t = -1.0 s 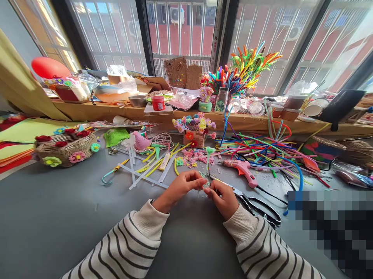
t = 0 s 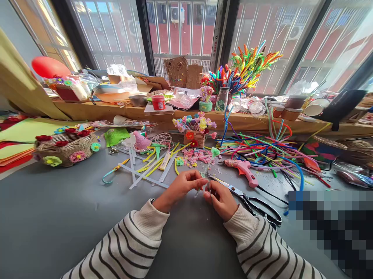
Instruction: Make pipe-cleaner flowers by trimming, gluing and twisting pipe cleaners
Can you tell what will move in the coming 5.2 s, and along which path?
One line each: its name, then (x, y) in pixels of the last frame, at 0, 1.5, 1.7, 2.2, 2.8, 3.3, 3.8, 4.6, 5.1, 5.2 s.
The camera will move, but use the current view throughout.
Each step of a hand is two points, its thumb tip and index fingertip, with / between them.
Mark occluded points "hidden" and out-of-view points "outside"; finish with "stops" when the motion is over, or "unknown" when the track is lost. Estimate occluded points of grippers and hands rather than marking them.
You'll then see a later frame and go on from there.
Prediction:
mint green pipe-cleaner flower: (215, 153) (219, 157) (217, 156) (209, 158) (204, 159) (208, 160) stops
left hand: (207, 182)/(201, 185) (208, 184)/(204, 189) (209, 185)/(204, 190) (204, 175)/(201, 179) stops

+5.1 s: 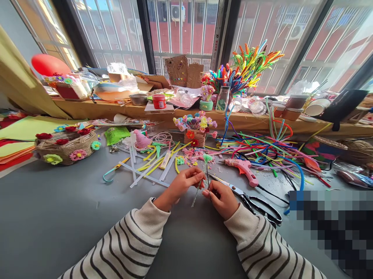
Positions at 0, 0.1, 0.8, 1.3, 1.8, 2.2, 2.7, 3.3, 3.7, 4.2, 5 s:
mint green pipe-cleaner flower: (207, 159) (208, 160) (208, 158) (210, 161) (209, 160) (211, 160) (191, 153) (178, 170) (198, 180) (194, 191) (198, 198)
small metal scissors: (208, 181) (208, 181) (209, 182) (208, 181) (208, 181) (209, 181) (208, 181) (216, 176) (216, 177) (211, 178) (211, 178)
left hand: (205, 175)/(204, 181) (205, 176)/(205, 182) (204, 174)/(204, 180) (205, 175)/(204, 182) (205, 175)/(204, 182) (204, 174)/(203, 181) (199, 170)/(197, 170) (195, 165)/(197, 160) (196, 167)/(198, 161) (203, 174)/(202, 170) (207, 181)/(205, 178)
right hand: (203, 190)/(212, 198) (203, 191)/(212, 198) (203, 190)/(211, 197) (202, 190)/(212, 197) (203, 190)/(213, 198) (204, 190)/(213, 199) (203, 191)/(213, 199) (210, 181)/(211, 187) (210, 180)/(210, 189) (209, 189)/(207, 195) (207, 186)/(214, 195)

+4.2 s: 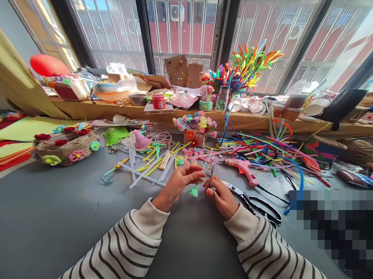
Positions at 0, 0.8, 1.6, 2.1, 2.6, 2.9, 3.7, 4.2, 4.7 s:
mint green pipe-cleaner flower: (194, 191) (197, 199) (199, 204) (192, 209) (191, 207) (190, 208) (191, 211) stops
left hand: (202, 174)/(202, 170) (206, 182)/(205, 179) (206, 179)/(204, 182) (208, 184)/(204, 186) (206, 183)/(203, 184) (207, 184)/(204, 186) (209, 187)/(206, 190) stops
right hand: (208, 189)/(207, 195) (206, 187)/(213, 195) (204, 189)/(213, 199) (207, 188)/(211, 196) (209, 187)/(208, 195) (207, 187)/(215, 197) (211, 185)/(210, 193) (211, 184)/(215, 195) (214, 188)/(213, 198)

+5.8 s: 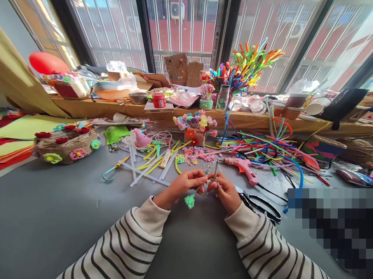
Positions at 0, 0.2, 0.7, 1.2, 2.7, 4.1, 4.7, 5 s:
mint green pipe-cleaner flower: (190, 201) (190, 200) (187, 200) (189, 202) (190, 204) (180, 202) (183, 196) (185, 194)
small metal scissors: (216, 175) (217, 175) (217, 176) (217, 176) (218, 176) (221, 174) (224, 173) (223, 171)
left hand: (207, 179)/(206, 183) (207, 179)/(207, 184) (208, 180)/(207, 185) (209, 182)/(209, 187) (210, 182)/(208, 189) (203, 183)/(201, 190) (185, 194)/(189, 207) unknown
right hand: (214, 183)/(208, 192) (214, 186)/(206, 189) (213, 185)/(208, 187) (211, 181)/(215, 190) (215, 182)/(213, 190) (216, 178)/(217, 191) (220, 174)/(217, 186) (219, 174)/(216, 187)

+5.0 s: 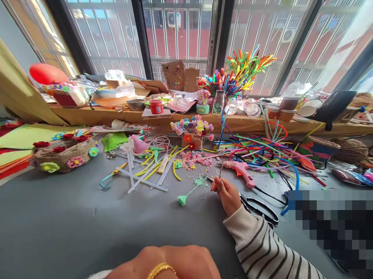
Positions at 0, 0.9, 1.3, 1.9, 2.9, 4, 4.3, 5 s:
mint green pipe-cleaner flower: (182, 200) (182, 200) (182, 200) (188, 194) (199, 183) (198, 196) stops
small metal scissors: (220, 175) (217, 176) (217, 176) (217, 176) (215, 178) (209, 181) stops
right hand: (216, 179)/(213, 191) (212, 181)/(211, 193) (212, 181)/(211, 193) (212, 181)/(211, 194) (211, 181)/(208, 194) (205, 190)/(207, 199) (205, 188)/(211, 200) (203, 189)/(207, 200)

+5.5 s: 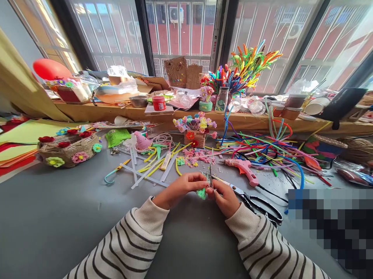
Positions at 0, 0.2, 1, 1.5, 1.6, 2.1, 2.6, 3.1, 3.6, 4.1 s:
left hand: (208, 184)/(208, 186) (208, 184)/(208, 186) (207, 181)/(204, 183) (206, 181)/(201, 183) (206, 181)/(201, 183) (206, 181)/(201, 184) (206, 181)/(201, 183) stops

